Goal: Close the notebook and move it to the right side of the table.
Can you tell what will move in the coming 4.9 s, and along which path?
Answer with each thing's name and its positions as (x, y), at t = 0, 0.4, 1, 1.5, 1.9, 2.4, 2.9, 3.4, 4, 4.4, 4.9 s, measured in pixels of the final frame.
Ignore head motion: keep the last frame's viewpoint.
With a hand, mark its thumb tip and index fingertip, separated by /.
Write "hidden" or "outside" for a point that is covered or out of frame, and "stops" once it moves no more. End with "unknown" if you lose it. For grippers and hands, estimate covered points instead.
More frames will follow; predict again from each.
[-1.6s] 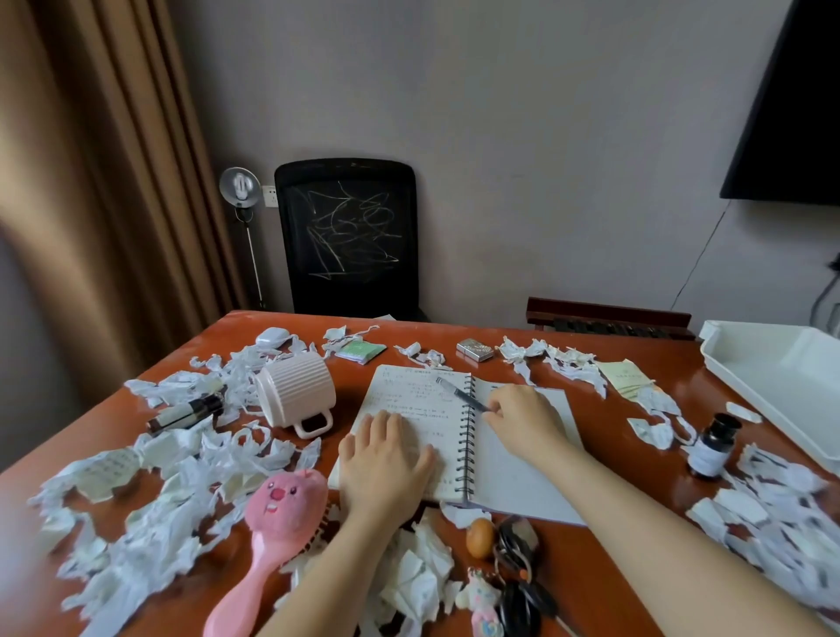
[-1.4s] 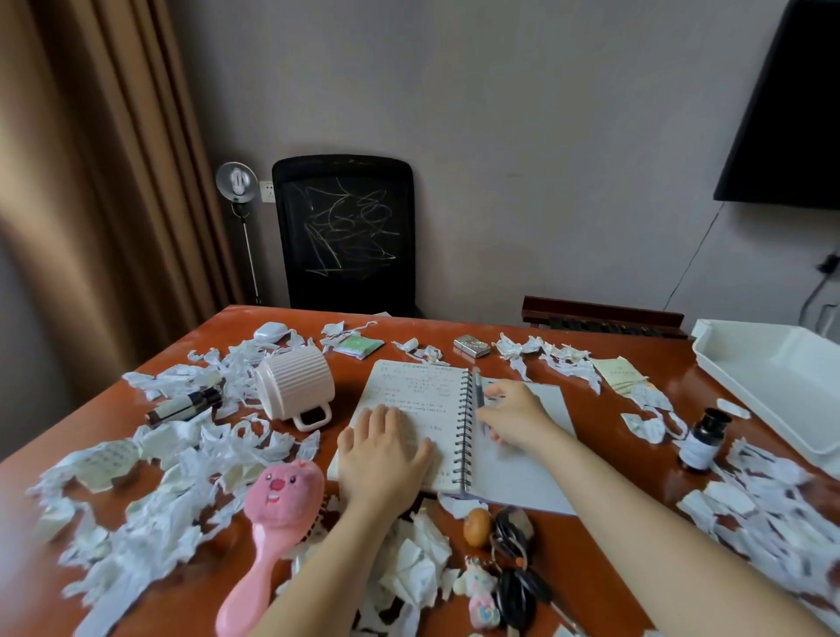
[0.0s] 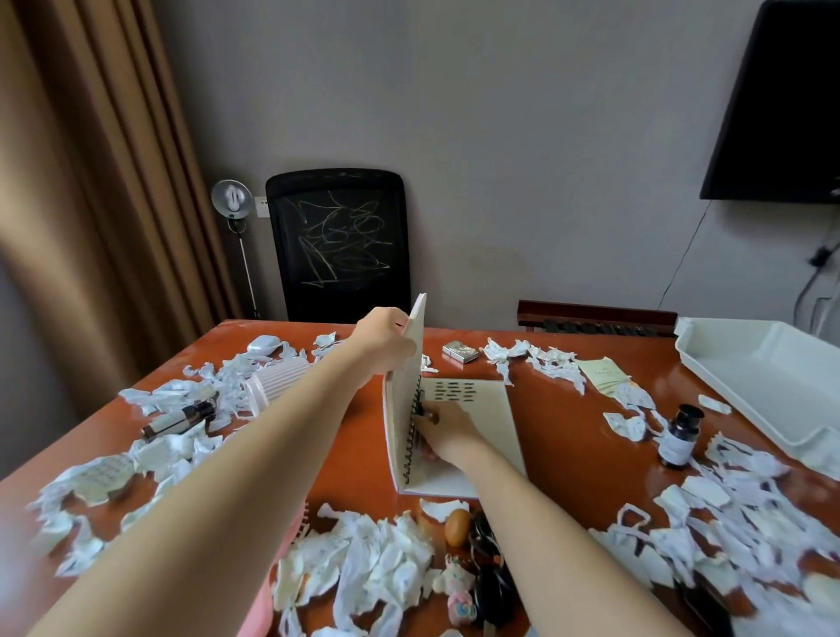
spiral notebook: (433, 420) (423, 421) (454, 422) (429, 429) (416, 431) (415, 404) (494, 339) outside outside outside outside
left hand: (408, 345)/(414, 319) (449, 352)/(446, 329) (469, 405)/(455, 399) (429, 427)/(369, 400) (411, 418)/(367, 412) (416, 376)/(385, 346) (484, 315)/(448, 292) outside/(810, 363) outside outside outside
right hand: (417, 414)/(411, 427) (441, 360)/(407, 403) (532, 361)/(524, 370) (461, 392)/(477, 416) (451, 396)/(476, 426) (458, 380)/(469, 404) (530, 291)/(527, 298) outside outside outside outside

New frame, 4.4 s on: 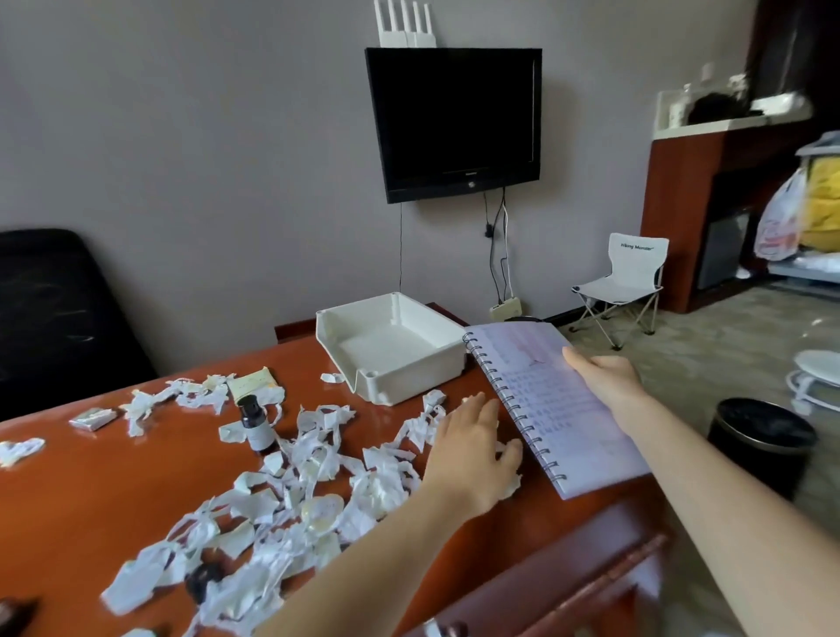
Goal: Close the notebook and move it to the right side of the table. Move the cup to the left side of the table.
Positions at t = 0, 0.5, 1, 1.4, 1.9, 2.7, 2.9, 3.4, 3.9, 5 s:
spiral notebook: (555, 405) (553, 418) (507, 428) (484, 447) (468, 471) hidden hidden hidden hidden hidden
left hand: (513, 432)/(499, 388) (483, 440)/(465, 409) (441, 445)/(428, 429) (446, 442)/(418, 421) (373, 441)/(371, 443) outside outside outside outside outside
right hand: (562, 350)/(588, 376) (567, 377)/(589, 391) (505, 383)/(526, 394) (483, 396)/(504, 392) (382, 408)/(391, 400) outside outside outside outside outside

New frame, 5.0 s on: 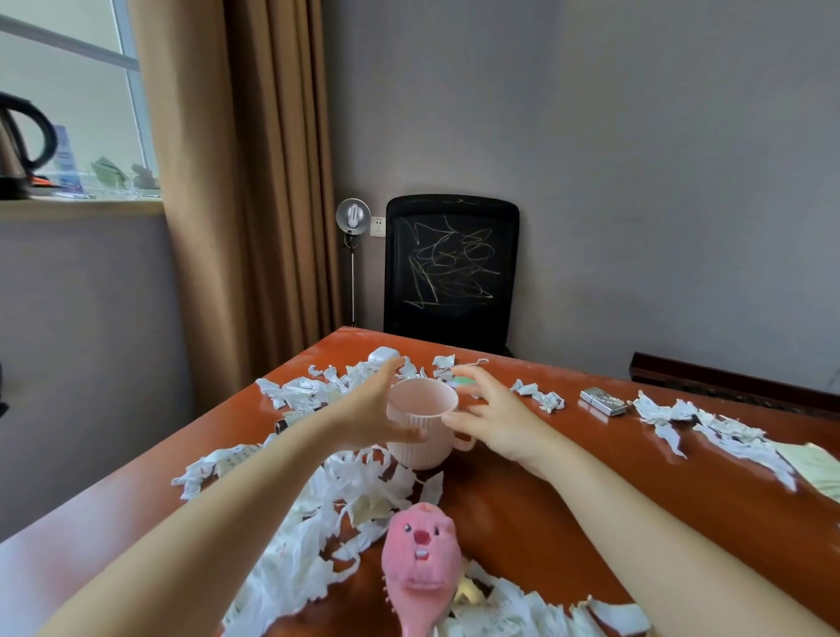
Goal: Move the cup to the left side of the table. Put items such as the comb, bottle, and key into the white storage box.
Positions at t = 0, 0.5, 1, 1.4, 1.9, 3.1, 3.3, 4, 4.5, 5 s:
pale pink ribbed mug: (423, 423) (425, 432) (344, 359) (237, 370) (250, 393) (269, 386) stops
pink cartoon hairbrush: (421, 567) (421, 567) (421, 567) (421, 567) (421, 567) (421, 567) (420, 575) (449, 445) (468, 444) (480, 436)
slim clear bottle with black cap: (312, 420) (312, 420) (312, 420) (312, 420) (312, 420) (312, 420) (312, 420) (312, 420) (333, 419) (322, 412)
left hand: (428, 434)/(406, 355) (458, 440)/(436, 376) (393, 349)/(342, 311) (276, 351)/(221, 323) (292, 370)/(227, 358) (326, 517)/(318, 457) (331, 553)/(319, 499) (322, 426)/(328, 405) (328, 425)/(316, 424) (340, 430)/(335, 417)
right hand: (438, 412)/(444, 368) (463, 412)/(454, 424) (385, 330)/(386, 351) (287, 341)/(278, 353) (275, 347)/(268, 366) (370, 522)/(373, 479) (382, 578)/(390, 504) (438, 425)/(453, 393) (457, 424)/(472, 388) (471, 415)/(485, 380)

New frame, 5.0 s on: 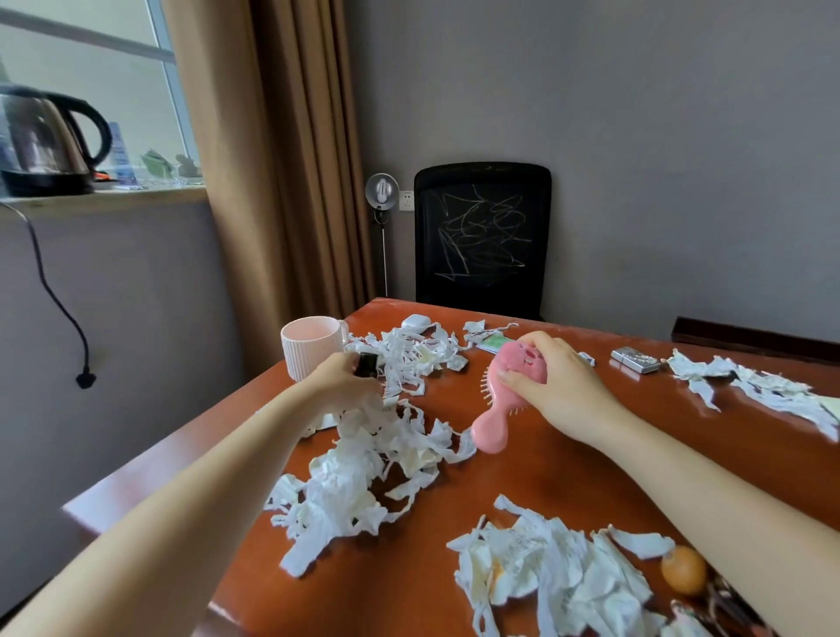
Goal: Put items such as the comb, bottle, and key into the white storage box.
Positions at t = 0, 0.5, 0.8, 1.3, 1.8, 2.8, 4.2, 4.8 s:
pink cartoon hairbrush: (508, 390) (510, 395) (523, 398) (696, 412) outside outside outside outside
slim clear bottle with black cap: (361, 370) (350, 386) (362, 375) (558, 418) outside outside outside outside
left hand: (378, 386)/(373, 375) (377, 343)/(375, 367) (375, 331)/(377, 341) (647, 386)/(622, 380) outside outside outside outside
right hand: (498, 368)/(511, 336) (495, 371)/(508, 331) (509, 372)/(522, 333) (700, 384)/(700, 324) outside outside outside outside

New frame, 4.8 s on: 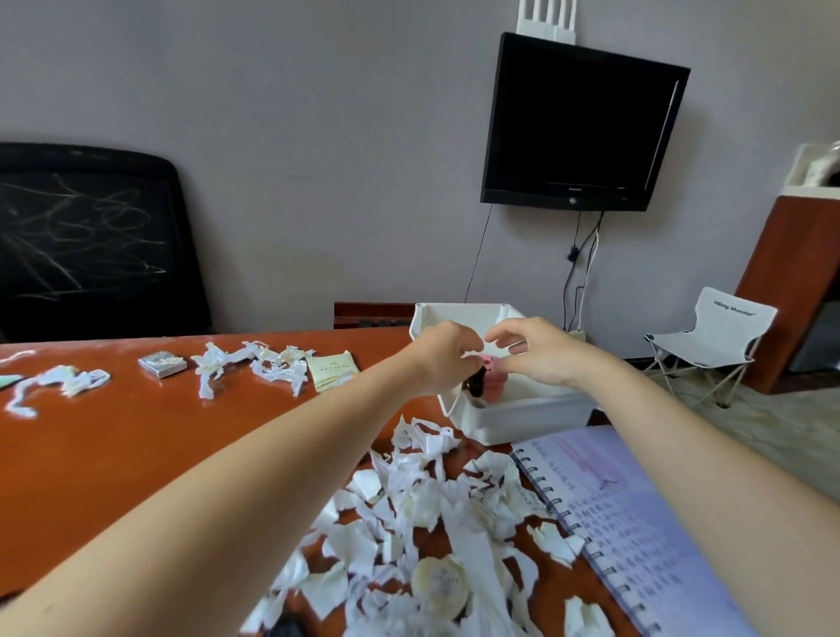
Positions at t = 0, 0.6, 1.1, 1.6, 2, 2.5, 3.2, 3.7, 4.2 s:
single black-headed key: (290, 629) (290, 629) (290, 629) (290, 629) (279, 625) (257, 622) (194, 571) (291, 417) (420, 320)
small round cream case: (440, 586) (440, 586) (418, 553) (399, 525) (401, 538) (396, 537) (387, 524) (482, 385) (527, 345)
left hand: (476, 353)/(482, 338) (353, 566)/(381, 540) outside/(312, 588) (232, 563)/(254, 528) outside/(309, 577) (253, 635)/(253, 611) (203, 582)/(177, 603) (310, 410)/(304, 406) (416, 304)/(418, 305)
right hand: (484, 362)/(480, 341) (464, 547)/(442, 533) (408, 606)/(415, 527) (375, 520)/(379, 485) (383, 535)/(368, 493) (368, 557)/(366, 501) (350, 555)/(355, 494) (456, 398)/(456, 354) (513, 358)/(516, 351)

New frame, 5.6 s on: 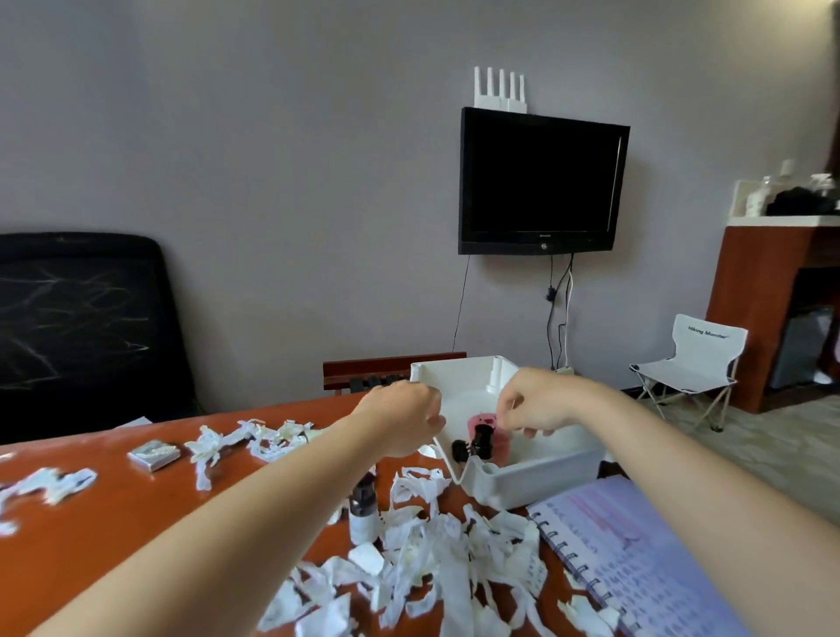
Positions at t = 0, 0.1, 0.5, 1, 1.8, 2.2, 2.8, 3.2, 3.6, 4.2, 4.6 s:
bunch of keys with charms: outside outside outside outside outside outside (244, 464) (425, 371) (449, 380) (453, 415) (454, 429)
dark bottle with white label: (364, 512) (364, 512) (364, 512) (364, 512) (357, 493) (359, 486) (448, 372) (510, 358) (529, 392) (519, 425) (520, 435)
left hand: (443, 410)/(436, 407) (423, 416)/(416, 410) (278, 505)/(274, 490) outside outside outside (268, 374)/(267, 380) (411, 317)/(413, 321) (439, 339)/(442, 343) (449, 379)/(450, 380) (464, 394)/(466, 399)
right hand: (499, 421)/(504, 433) (487, 429)/(487, 441) (402, 504)/(399, 497) (331, 592)/(338, 503) (345, 495)/(349, 470) (355, 466)/(356, 456) (450, 356)/(449, 343) (513, 342)/(510, 336) (527, 370)/(520, 371) (514, 406)/(508, 410) (515, 409)/(513, 419)

